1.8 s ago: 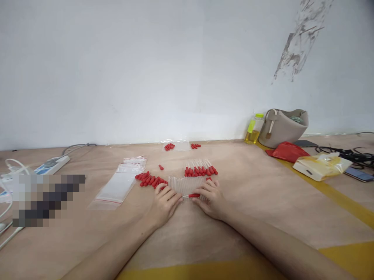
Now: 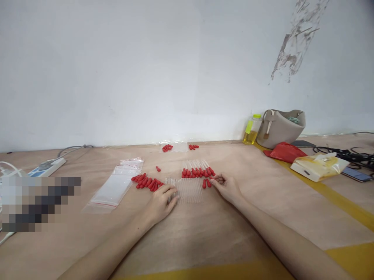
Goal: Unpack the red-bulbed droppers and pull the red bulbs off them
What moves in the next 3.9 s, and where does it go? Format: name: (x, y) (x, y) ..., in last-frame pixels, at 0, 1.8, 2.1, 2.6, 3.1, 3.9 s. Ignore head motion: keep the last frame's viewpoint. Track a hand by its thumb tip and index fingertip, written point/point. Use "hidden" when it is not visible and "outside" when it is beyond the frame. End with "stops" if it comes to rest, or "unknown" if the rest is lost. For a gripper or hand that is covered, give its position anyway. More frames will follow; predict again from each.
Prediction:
red rubber bulb: (183, 173) (178, 168) (177, 186) (180, 190) (198, 186) (193, 201)
clear dropper tube: (184, 165) (181, 160) (181, 173) (189, 178) (188, 186) (186, 202)
left hand: (177, 196)/(179, 193) (178, 170)/(174, 165) (176, 192)/(173, 188) (175, 197)/(176, 195) (180, 197)/(185, 192) (180, 202)/(183, 201)
right hand: (212, 180)/(213, 180) (215, 175)/(214, 174) (204, 184)/(200, 186) (198, 188)/(203, 177) (198, 189)/(195, 188) (198, 202)/(195, 205)

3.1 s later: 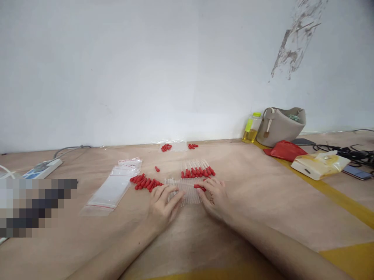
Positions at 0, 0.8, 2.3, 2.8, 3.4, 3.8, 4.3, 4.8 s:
red rubber bulb: (199, 187) (194, 202) hidden hidden hidden hidden hidden hidden
clear dropper tube: (188, 187) (186, 203) hidden hidden hidden hidden hidden hidden
red rubber bulb: (183, 175) (183, 175) (183, 175) (183, 175) (184, 170) (177, 200) (182, 203) (181, 208)
clear dropper tube: hidden (183, 166) (183, 166) (183, 166) (187, 162) (188, 194) (188, 203) (189, 207)
left hand: (180, 199)/(185, 193) (179, 203)/(183, 203) (186, 212)/(187, 191) (182, 184)/(181, 181) (183, 171)/(180, 176) (175, 201)/(173, 201) (182, 205)/(184, 200) (179, 208)/(179, 209)
right hand: (198, 190)/(195, 189) (199, 203)/(196, 206) (206, 186)/(202, 186) (216, 172)/(214, 174) (216, 172)/(213, 175) (199, 199)/(193, 191) (193, 203)/(191, 203) (197, 207)/(195, 209)

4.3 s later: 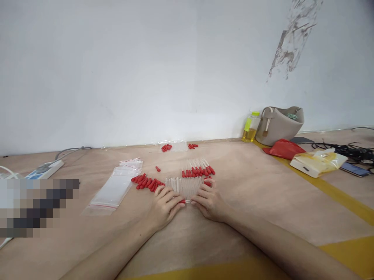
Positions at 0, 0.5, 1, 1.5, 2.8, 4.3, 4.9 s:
red rubber bulb: (182, 201) (182, 206) (170, 179) (163, 174) hidden hidden hidden
clear dropper tube: (189, 201) (190, 205) (207, 173) hidden hidden hidden hidden
red rubber bulb: (183, 174) (183, 174) (183, 174) (183, 174) (183, 174) (177, 205) (177, 214)
clear dropper tube: hidden hidden hidden hidden hidden (184, 205) (184, 214)
left hand: (183, 203)/(185, 199) (180, 206)/(180, 207) (167, 184)/(173, 176) (162, 179)/(164, 173) (148, 174)/(148, 175) (178, 207)/(179, 203) (172, 213)/(173, 214)
right hand: (193, 201)/(192, 201) (197, 205)/(196, 207) (213, 178)/(210, 175) (210, 181)/(208, 183) (206, 184)/(206, 184) (188, 205)/(185, 204) (193, 210)/(195, 213)

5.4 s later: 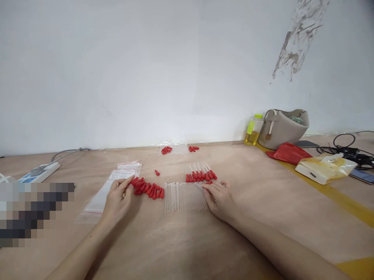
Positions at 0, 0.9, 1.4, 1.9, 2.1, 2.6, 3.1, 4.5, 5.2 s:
red rubber bulb: (188, 178) (188, 178) (191, 173) (191, 173) (178, 181) (179, 208) (181, 211) (117, 182) hidden
clear dropper tube: hidden hidden hidden (195, 166) (188, 171) (192, 207) (188, 211) (201, 187) hidden
left hand: (133, 184)/(136, 178) (146, 184)/(146, 183) (200, 175)/(192, 179) (194, 174)/(189, 180) (176, 184)/(174, 184) (174, 210)/(176, 207) (181, 212)/(183, 210) (126, 178)/(125, 172) (135, 179)/(134, 175)
right hand: (206, 190)/(201, 188) (196, 206)/(196, 196) (212, 186)/(210, 188) (213, 186)/(209, 183) (211, 188)/(209, 178) (194, 209)/(189, 192) (194, 211)/(189, 209) (203, 188)/(201, 190) (193, 207)/(195, 195)

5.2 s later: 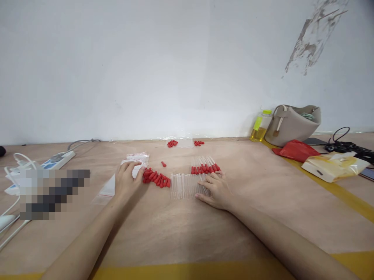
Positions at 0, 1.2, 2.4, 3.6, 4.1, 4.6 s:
red rubber bulb: (193, 170) (181, 185) (183, 202) (130, 172) hidden hidden
clear dropper tube: hidden (194, 181) (192, 202) hidden hidden hidden
red rubber bulb: hidden (196, 170) (196, 170) (196, 170) (196, 170) (186, 174)
left hand: (144, 168)/(142, 164) (180, 186)/(177, 187) (182, 204)/(181, 204) (135, 167)/(136, 170) (167, 174)/(165, 173) unknown
right hand: (197, 195)/(199, 185) (207, 189)/(205, 175) (200, 202)/(199, 203) (195, 195)/(196, 185) (194, 205)/(197, 182) (195, 205)/(198, 177)

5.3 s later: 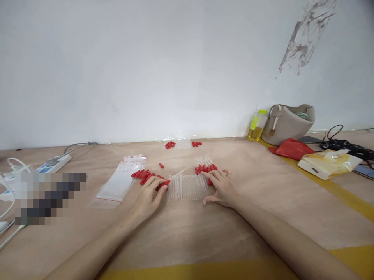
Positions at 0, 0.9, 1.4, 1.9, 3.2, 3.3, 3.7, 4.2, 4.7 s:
red rubber bulb: (165, 183) (178, 210) (168, 200) (123, 175) hidden hidden hidden hidden hidden
clear dropper tube: (178, 174) (187, 209) (191, 204) (198, 178) hidden hidden hidden hidden hidden
red-bulbed dropper: (196, 171) (196, 171) (196, 171) (196, 171) (196, 171) (196, 171) (199, 165) (186, 170) (187, 194)
left hand: (166, 185)/(169, 184) (172, 212)/(177, 212) (158, 203)/(166, 200) (132, 173)/(132, 169) (170, 171)/(167, 174) (188, 172)/(187, 170) (206, 172)/(202, 168) (180, 176)/(181, 174) (175, 196)/(179, 192)
right hand: (201, 203)/(203, 173) (194, 208)/(194, 209) (204, 203)/(202, 204) (203, 180)/(200, 181) (205, 176)/(207, 177) (213, 175)/(213, 178) (226, 172)/(218, 177) (215, 181)/(215, 170) (197, 200)/(195, 191)

